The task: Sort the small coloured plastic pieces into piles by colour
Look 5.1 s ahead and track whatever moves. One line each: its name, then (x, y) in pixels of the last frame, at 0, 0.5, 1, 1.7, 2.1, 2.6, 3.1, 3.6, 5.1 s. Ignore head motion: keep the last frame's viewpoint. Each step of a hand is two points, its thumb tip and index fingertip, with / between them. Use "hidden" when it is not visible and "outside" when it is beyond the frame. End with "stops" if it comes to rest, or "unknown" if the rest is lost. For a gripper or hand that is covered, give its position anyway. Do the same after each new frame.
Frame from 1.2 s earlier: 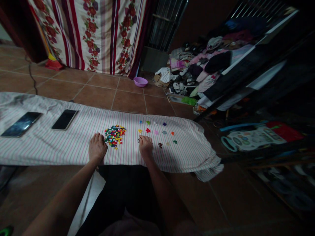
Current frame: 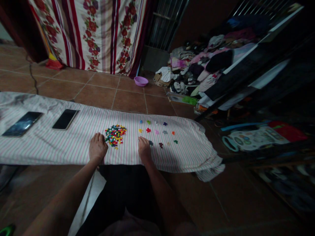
small brown plastic piece: hidden hidden hidden hidden hidden hidden hidden (120, 140) (153, 147)
right hand: (141, 142)/(137, 138) (141, 142)/(138, 138) (135, 141)/(131, 139) (120, 143)/(117, 140) (119, 142)/(117, 137) (119, 142)/(117, 139) (118, 142)/(117, 140) (120, 141)/(118, 141) (153, 148)/(152, 147)

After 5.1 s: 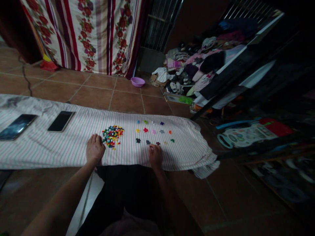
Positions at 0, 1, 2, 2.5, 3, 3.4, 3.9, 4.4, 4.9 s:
small brown plastic piece: (150, 146) (158, 145) hidden hidden hidden hidden hidden hidden hidden
small yellow plastic piece: hidden (119, 143) (119, 143) (118, 143) (118, 143) (120, 142) (125, 139) (134, 132) (141, 130)
right hand: (151, 148)/(149, 147) (159, 148)/(158, 145) (127, 147)/(123, 143) (119, 146)/(116, 142) (118, 146)/(116, 144) (121, 145)/(118, 143) (126, 142)/(123, 140) (135, 133)/(133, 131) (142, 132)/(141, 131)

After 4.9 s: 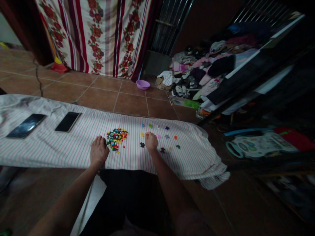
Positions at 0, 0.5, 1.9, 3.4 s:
right hand: (147, 136)/(145, 135) (145, 137)/(144, 136) (134, 134)/(131, 134) (131, 135)/(129, 133)

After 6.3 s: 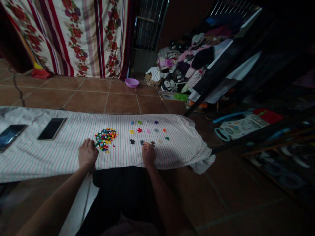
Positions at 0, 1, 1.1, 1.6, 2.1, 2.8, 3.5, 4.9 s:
small black plastic piece: hidden hidden hidden hidden hidden hidden (113, 129) (132, 138)
right hand: (145, 147)/(143, 144) (137, 146)/(134, 144) (132, 145)/(128, 143) (118, 137)/(113, 135) (117, 132)/(114, 131) (113, 130)/(110, 130) (115, 131)/(112, 129) (135, 140)/(130, 140)

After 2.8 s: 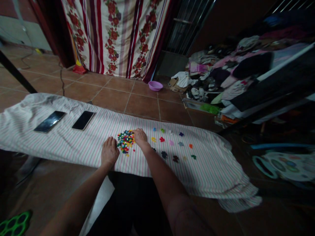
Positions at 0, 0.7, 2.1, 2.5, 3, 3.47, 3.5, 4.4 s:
small black plastic piece: hidden (135, 132) (152, 147) (152, 147) hidden hidden hidden hidden
right hand: (135, 133)/(131, 133) (136, 134)/(133, 132) (156, 149)/(150, 148) (156, 149)/(150, 146) (154, 146)/(148, 143) (141, 140)/(137, 139) (141, 139)/(137, 138) (135, 133)/(132, 133)

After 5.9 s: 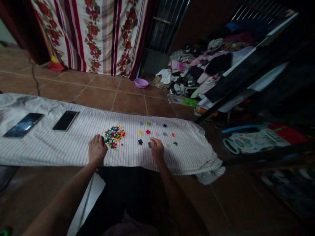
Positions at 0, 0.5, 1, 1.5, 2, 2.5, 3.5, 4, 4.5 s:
small dark grey plastic piece: (151, 140) (152, 147) (152, 148) (151, 147) (151, 147) hidden hidden hidden hidden
right hand: (152, 141)/(149, 139) (153, 149)/(152, 147) (153, 150)/(152, 149) (152, 150)/(151, 148) (152, 149)/(151, 149) (154, 149)/(152, 148) (125, 135)/(123, 133) (125, 132)/(122, 132) (123, 132)/(121, 132)

